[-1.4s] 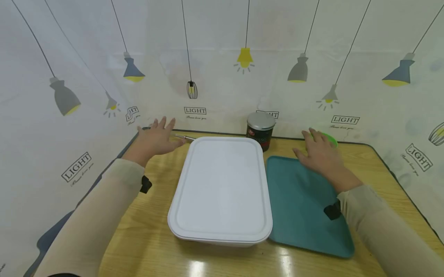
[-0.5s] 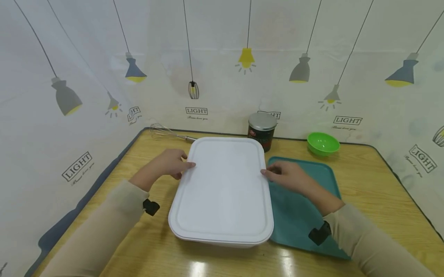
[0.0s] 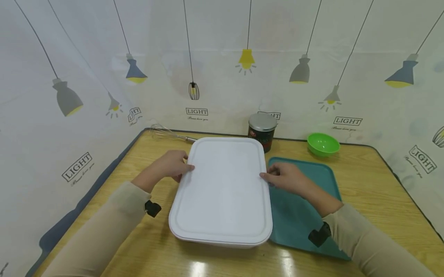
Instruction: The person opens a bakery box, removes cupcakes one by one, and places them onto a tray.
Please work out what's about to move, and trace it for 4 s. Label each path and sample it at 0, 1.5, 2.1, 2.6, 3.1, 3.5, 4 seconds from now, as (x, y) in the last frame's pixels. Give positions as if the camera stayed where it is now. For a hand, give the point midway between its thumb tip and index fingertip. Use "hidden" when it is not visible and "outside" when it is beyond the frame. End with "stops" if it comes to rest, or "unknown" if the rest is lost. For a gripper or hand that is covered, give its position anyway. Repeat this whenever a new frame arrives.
white plastic box lid: (223, 188) (197, 178) (169, 171) (145, 173) (139, 179) (138, 185) (136, 186)
left hand: (193, 162) (171, 151) (145, 145) (122, 148) (118, 158) (122, 168) (119, 165)
right hand: (262, 174) (240, 164) (212, 162) (187, 163) (177, 166) (176, 168) (178, 164)

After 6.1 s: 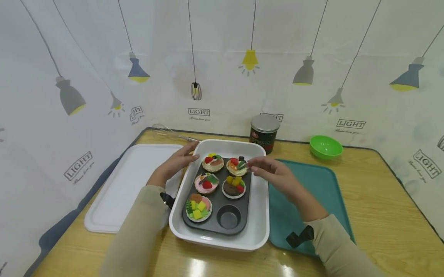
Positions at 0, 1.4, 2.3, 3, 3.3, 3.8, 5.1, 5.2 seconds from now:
cupcake with yellow and green fruit topping: (198, 209) (201, 213) (206, 217) (208, 208) (220, 192) (255, 162) (290, 157) (289, 158)
right hand: (248, 166) (203, 208) (204, 212) (205, 203) (217, 189) (251, 161) (286, 154) (286, 155)

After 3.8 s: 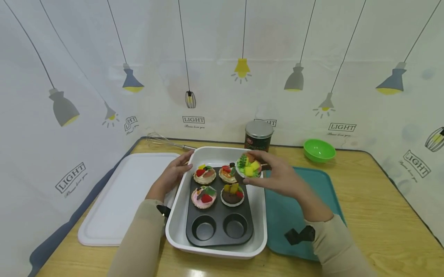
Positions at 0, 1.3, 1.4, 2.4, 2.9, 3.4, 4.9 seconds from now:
cupcake with yellow and green fruit topping: (249, 166) (284, 161) (284, 161) (282, 167) stops
right hand: (245, 166) (280, 158) (280, 159) (278, 162) (278, 163) (265, 155) (230, 192)

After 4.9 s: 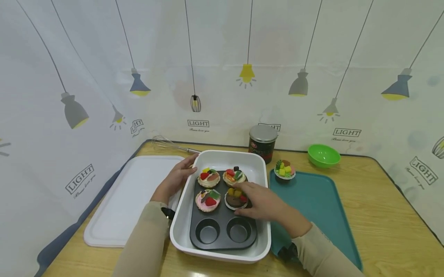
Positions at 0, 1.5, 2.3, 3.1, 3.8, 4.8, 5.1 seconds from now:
chocolate cupcake with fruit topping: (236, 199) (235, 200) (249, 180) (271, 166) (313, 166) (311, 174) (310, 175)
right hand: (234, 196) (233, 198) (246, 180) (268, 166) (307, 163) (307, 169) (305, 170)

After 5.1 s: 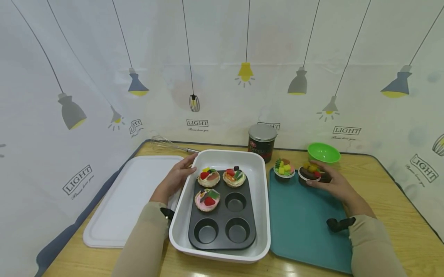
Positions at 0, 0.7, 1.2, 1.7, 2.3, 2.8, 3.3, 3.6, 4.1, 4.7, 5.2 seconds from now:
pink frosted cupcake with strawberry: (207, 200) (207, 200) (207, 200) (207, 200) (207, 200) (207, 200) (207, 201) (207, 200) (207, 189) (216, 177) (247, 174)
right hand: (305, 169) (306, 167) (261, 166) (211, 190) (207, 196) (206, 197) (206, 197) (206, 197) (205, 187) (213, 176) (243, 174)

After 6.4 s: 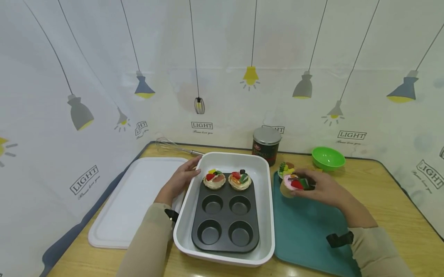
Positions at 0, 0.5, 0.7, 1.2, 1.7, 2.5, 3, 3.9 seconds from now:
pink frosted cupcake with strawberry: (294, 185) (290, 192) stops
right hand: (289, 181) (286, 188) (286, 190) (286, 191) (286, 187) (240, 175) (235, 178) (235, 178)

